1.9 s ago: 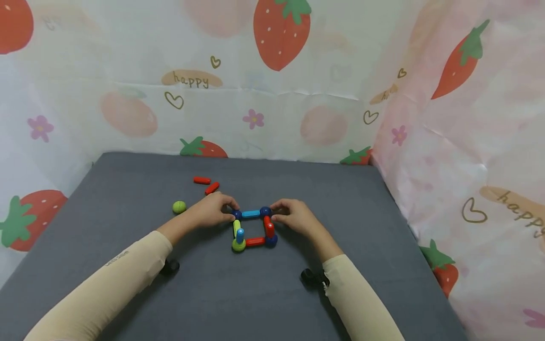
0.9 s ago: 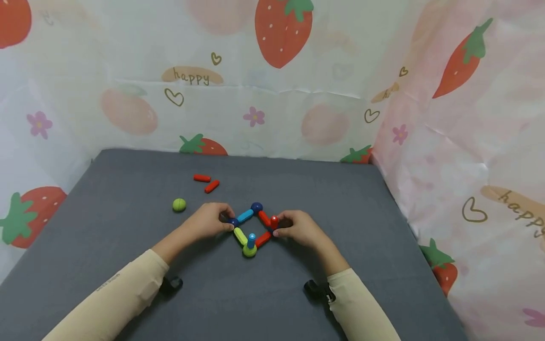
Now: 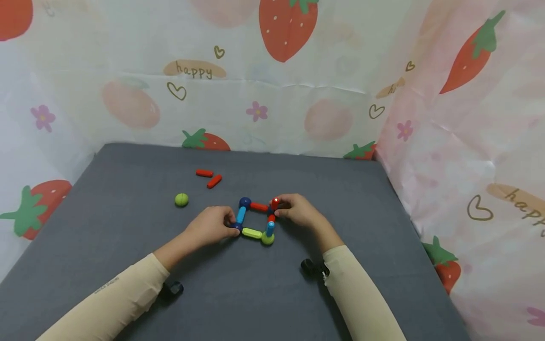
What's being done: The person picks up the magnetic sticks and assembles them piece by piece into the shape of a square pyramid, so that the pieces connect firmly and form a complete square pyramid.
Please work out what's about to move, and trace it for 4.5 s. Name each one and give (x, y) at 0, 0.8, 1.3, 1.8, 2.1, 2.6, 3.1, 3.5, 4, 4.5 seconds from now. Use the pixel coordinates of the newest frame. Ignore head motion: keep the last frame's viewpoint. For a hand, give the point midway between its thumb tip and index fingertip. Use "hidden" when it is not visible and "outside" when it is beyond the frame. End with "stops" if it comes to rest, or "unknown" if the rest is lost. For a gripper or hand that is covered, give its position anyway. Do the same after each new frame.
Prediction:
red magnetic stick: (215, 181) (215, 181) (215, 181) (215, 181) (215, 180) (214, 180) (215, 180) (215, 180) (218, 175) (229, 183)
left hand: (236, 225) (241, 231) (237, 221) (224, 187) (217, 177) (214, 179) (214, 182) (214, 183) (218, 178) (228, 187)

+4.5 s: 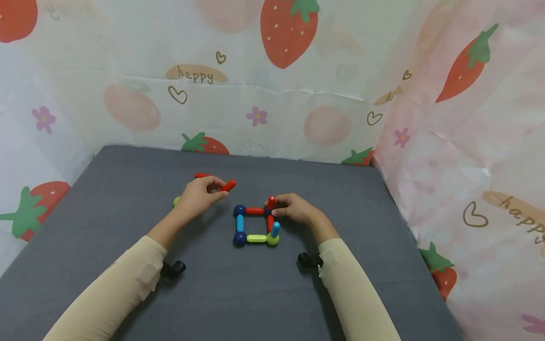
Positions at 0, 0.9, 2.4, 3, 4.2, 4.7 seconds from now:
red magnetic stick: (228, 187) (238, 223) (240, 231) (240, 232) (240, 233) (248, 239)
left hand: (227, 190) (239, 222) (241, 232) (239, 229) (242, 206) (237, 213)
right hand: (265, 206) (265, 206) (278, 212) (279, 224) (271, 234) (274, 228)

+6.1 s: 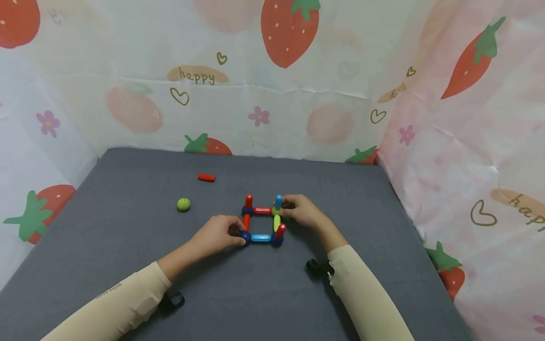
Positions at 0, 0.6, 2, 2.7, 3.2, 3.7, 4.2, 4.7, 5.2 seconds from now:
red magnetic stick: (206, 177) (206, 177) hidden (208, 178) (208, 178) (210, 179) (214, 175) (218, 177) (226, 190)
left hand: (244, 233) (245, 234) (220, 172) (211, 173) (212, 179) (214, 180) (218, 176) (222, 178) (230, 192)

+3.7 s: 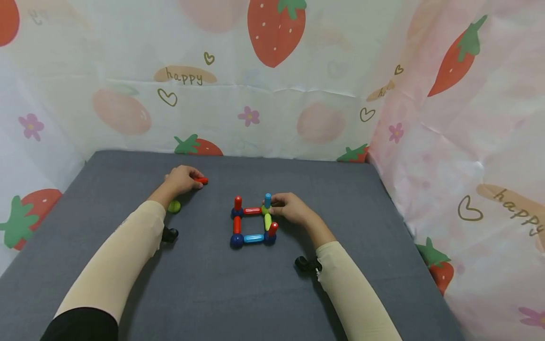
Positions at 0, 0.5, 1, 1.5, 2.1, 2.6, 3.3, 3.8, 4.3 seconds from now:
red magnetic stick: (201, 180) (205, 176) (208, 178) (216, 191) (233, 217) (238, 227) (236, 229) stops
left hand: (205, 181) (209, 177) (212, 180) (220, 193) (234, 215) (239, 225) (237, 227) stops
right hand: (263, 205) (263, 205) (264, 204) (263, 204) (263, 205) (263, 205) (271, 202) (271, 219) (263, 229)

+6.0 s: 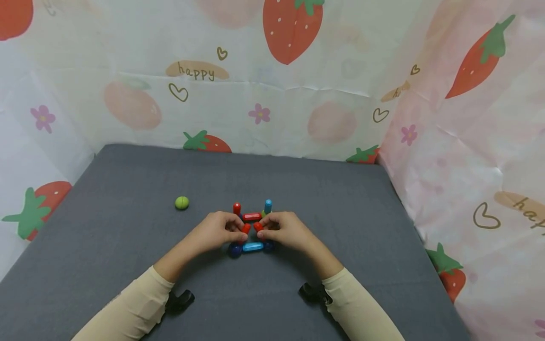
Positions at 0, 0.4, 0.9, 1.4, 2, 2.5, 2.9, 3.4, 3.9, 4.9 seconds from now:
left hand: (244, 230) (245, 230) (245, 230) (245, 231) (241, 226) (235, 209) (238, 210) (238, 214) (240, 217) (245, 224)
right hand: (255, 227) (257, 227) (258, 228) (258, 228) (259, 227) (258, 227) (257, 229) (268, 209) (259, 211) (253, 223)

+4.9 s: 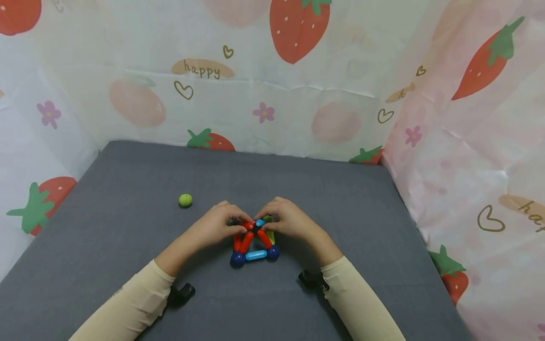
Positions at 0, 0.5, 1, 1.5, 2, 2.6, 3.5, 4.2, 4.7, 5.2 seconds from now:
magnetic stick and ball frame: (255, 239) (254, 240) (252, 240) (252, 240) (246, 233) stops
red magnetic stick: (265, 240) (265, 240) (265, 240) (265, 240) (256, 232) stops
red magnetic stick: (246, 242) (246, 242) (246, 242) (246, 242) (237, 236) stops
left hand: (248, 223) (249, 223) (248, 223) (247, 222) (242, 216) (241, 215) (226, 202) (193, 191) (193, 195) (192, 197)
right hand: (256, 222) (256, 223) (255, 223) (258, 219) (263, 229) (261, 239) stops

